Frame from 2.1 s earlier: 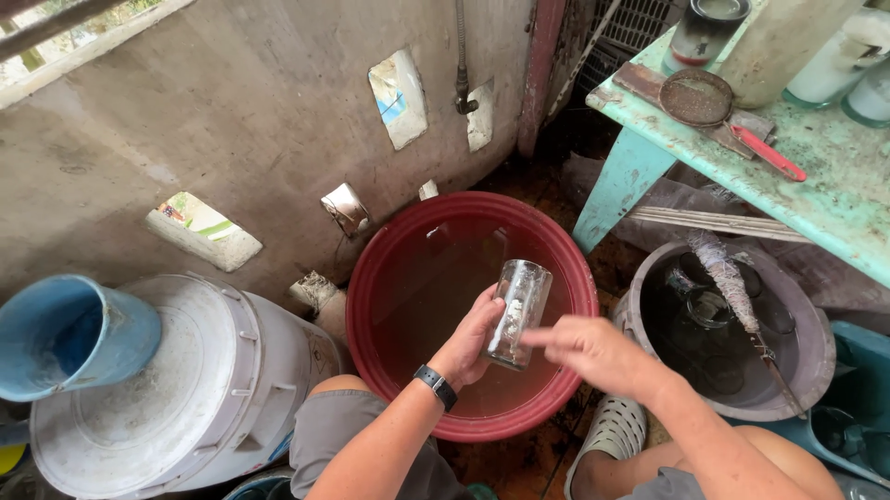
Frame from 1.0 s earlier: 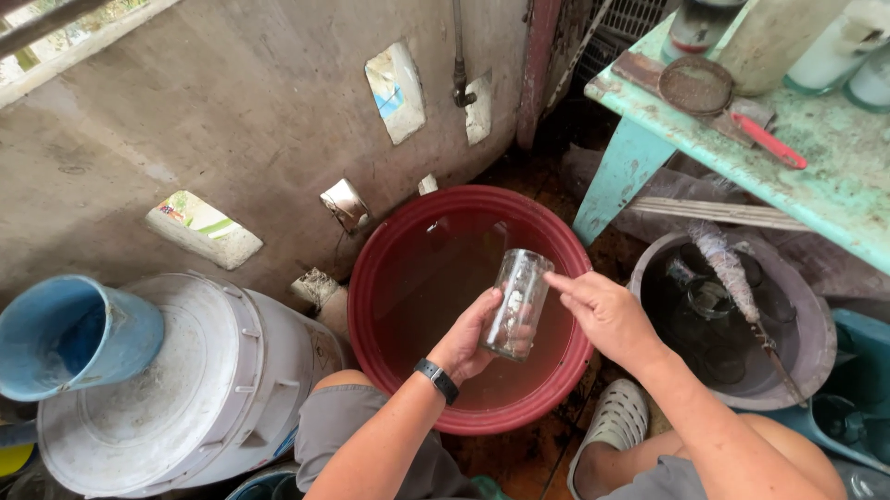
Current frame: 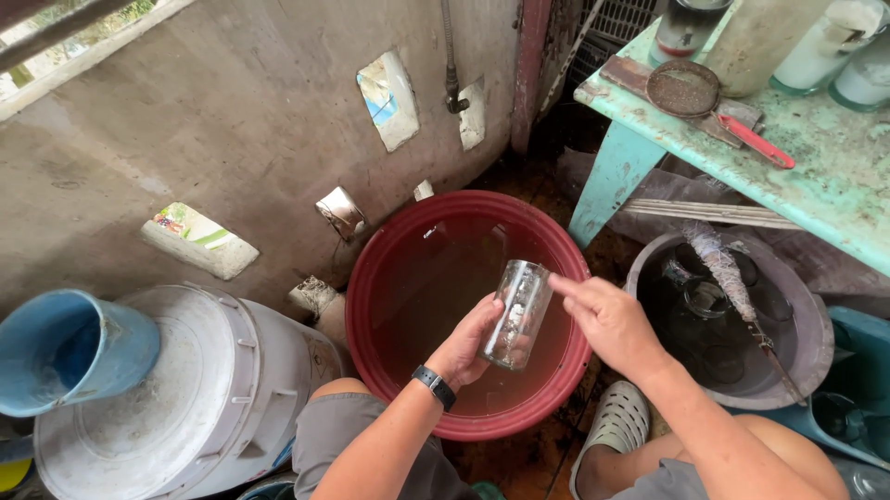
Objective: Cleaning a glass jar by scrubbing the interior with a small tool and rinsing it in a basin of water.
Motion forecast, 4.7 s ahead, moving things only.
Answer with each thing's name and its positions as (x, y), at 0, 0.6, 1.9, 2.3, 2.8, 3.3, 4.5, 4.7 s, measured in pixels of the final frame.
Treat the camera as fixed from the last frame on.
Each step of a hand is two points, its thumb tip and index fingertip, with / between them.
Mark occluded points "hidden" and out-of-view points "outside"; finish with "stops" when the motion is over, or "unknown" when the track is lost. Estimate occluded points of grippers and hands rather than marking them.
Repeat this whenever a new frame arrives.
small metal scraper blade: (523, 310) (535, 289) (517, 330) hidden hidden hidden (542, 277) hidden
right hand: (558, 313)/(543, 306) (551, 322)/(538, 320) (544, 343)/(531, 343) (543, 344)/(527, 343) (552, 336)/(524, 325) (553, 326)/(530, 313) (560, 308)/(542, 291) (554, 325)/(537, 318)

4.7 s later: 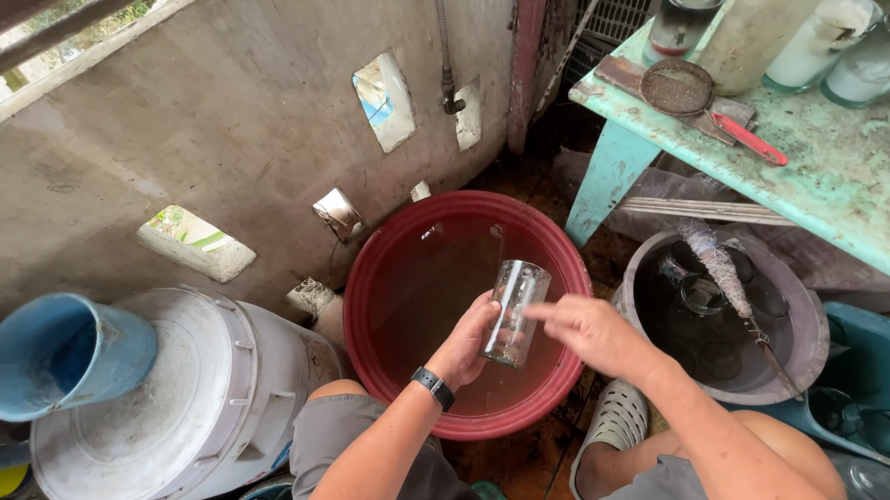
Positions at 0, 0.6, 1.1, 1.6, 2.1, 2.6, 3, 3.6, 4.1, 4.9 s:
small metal scraper blade: hidden hidden hidden (532, 281) (509, 336) (540, 270) (510, 326) (529, 298) (544, 273) (537, 278)
right hand: (549, 322)/(532, 316) (554, 317)/(532, 301) (540, 345)/(519, 335) (551, 315)/(535, 309) (542, 341)/(519, 336) (557, 308)/(540, 296) (543, 342)/(520, 332) (549, 325)/(528, 315) (561, 304)/(543, 286) (559, 304)/(541, 286)

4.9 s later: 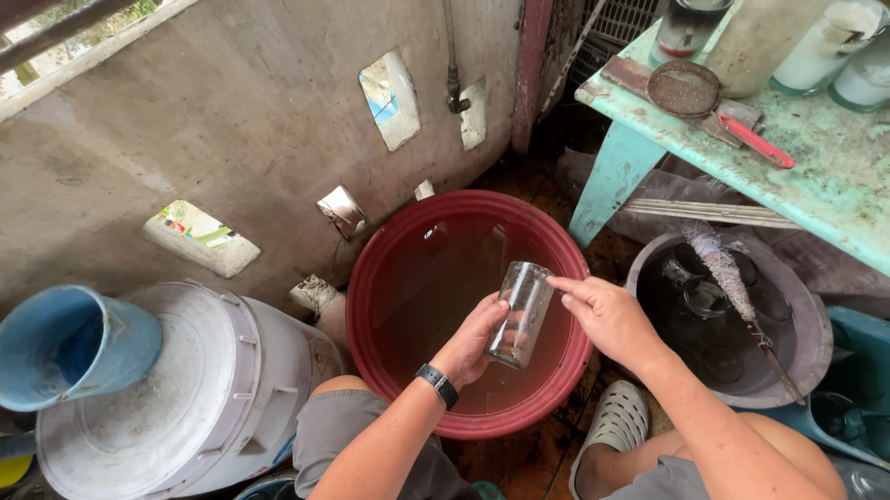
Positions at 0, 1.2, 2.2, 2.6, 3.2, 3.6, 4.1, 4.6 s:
small metal scraper blade: (542, 278) (516, 330) (535, 290) (543, 275) hidden hidden hidden hidden
right hand: (564, 305)/(545, 286) (548, 345)/(526, 331) (554, 319)/(532, 305) (560, 308)/(540, 289) (563, 314)/(544, 298) stops

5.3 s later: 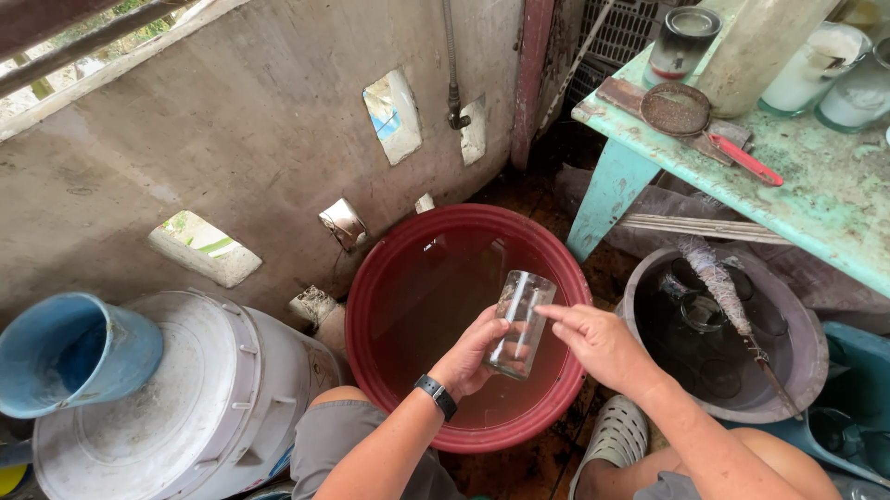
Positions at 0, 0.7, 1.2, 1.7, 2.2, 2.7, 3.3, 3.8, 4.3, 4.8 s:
left hand: (509, 321)/(515, 303) (517, 327)/(517, 310) (495, 311)/(517, 306) (491, 305)/(510, 300) (494, 306)/(512, 302) (496, 304)/(519, 302) (494, 307)/(503, 290) (497, 307)/(509, 292) (501, 309)/(510, 288) (503, 311)/(510, 289)
right hand: (559, 324)/(538, 307) (562, 324)/(542, 305) (554, 338)/(533, 323) (552, 339)/(525, 327) (555, 327)/(537, 316) (551, 350)/(526, 335) (558, 330)/(537, 319) (557, 324)/(537, 311) (546, 340)/(527, 330) (560, 315)/(544, 307)

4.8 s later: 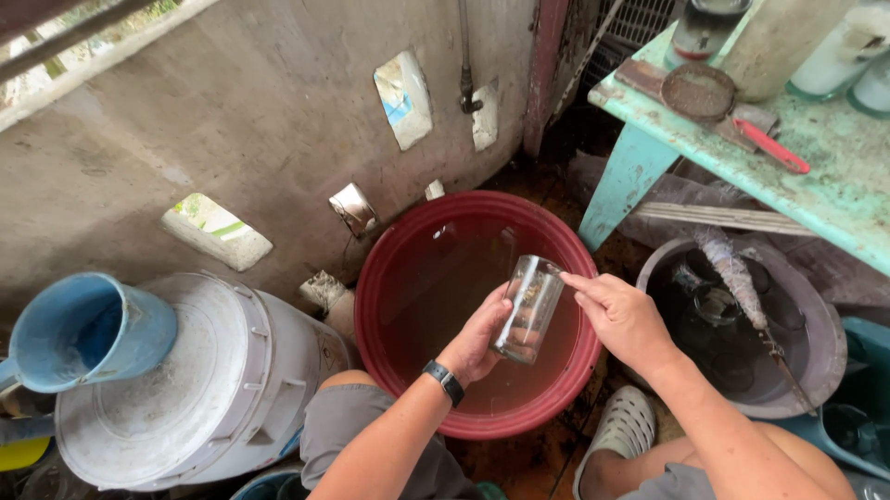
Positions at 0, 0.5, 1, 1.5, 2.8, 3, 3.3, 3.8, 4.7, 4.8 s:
small metal scraper blade: (555, 272) (526, 323) hidden hidden (554, 275) (540, 300) (523, 329) (560, 271) (556, 271) hidden
right hand: (571, 307)/(555, 299) (557, 335)/(539, 328) (569, 320)/(550, 306) (573, 312)/(553, 295) (571, 312)/(555, 301) (555, 337)/(533, 323) (556, 342)/(533, 330) (574, 310)/(556, 293) (574, 307)/(558, 297) (567, 321)/(548, 309)

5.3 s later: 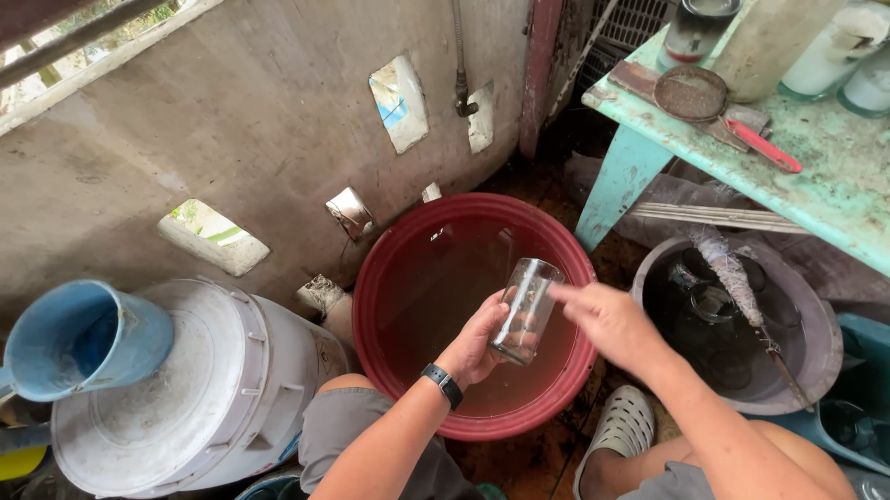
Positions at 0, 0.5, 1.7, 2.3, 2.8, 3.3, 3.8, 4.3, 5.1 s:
small metal scraper blade: hidden hidden hidden hidden (547, 278) (526, 319) hidden hidden (522, 329)
right hand: (566, 313)/(548, 298) (562, 333)/(540, 319) (559, 331)/(538, 316) (562, 327)/(544, 319) (566, 312)/(551, 301) (561, 327)/(542, 314) (567, 317)/(548, 305) (565, 319)/(545, 306) (554, 342)/(532, 330)

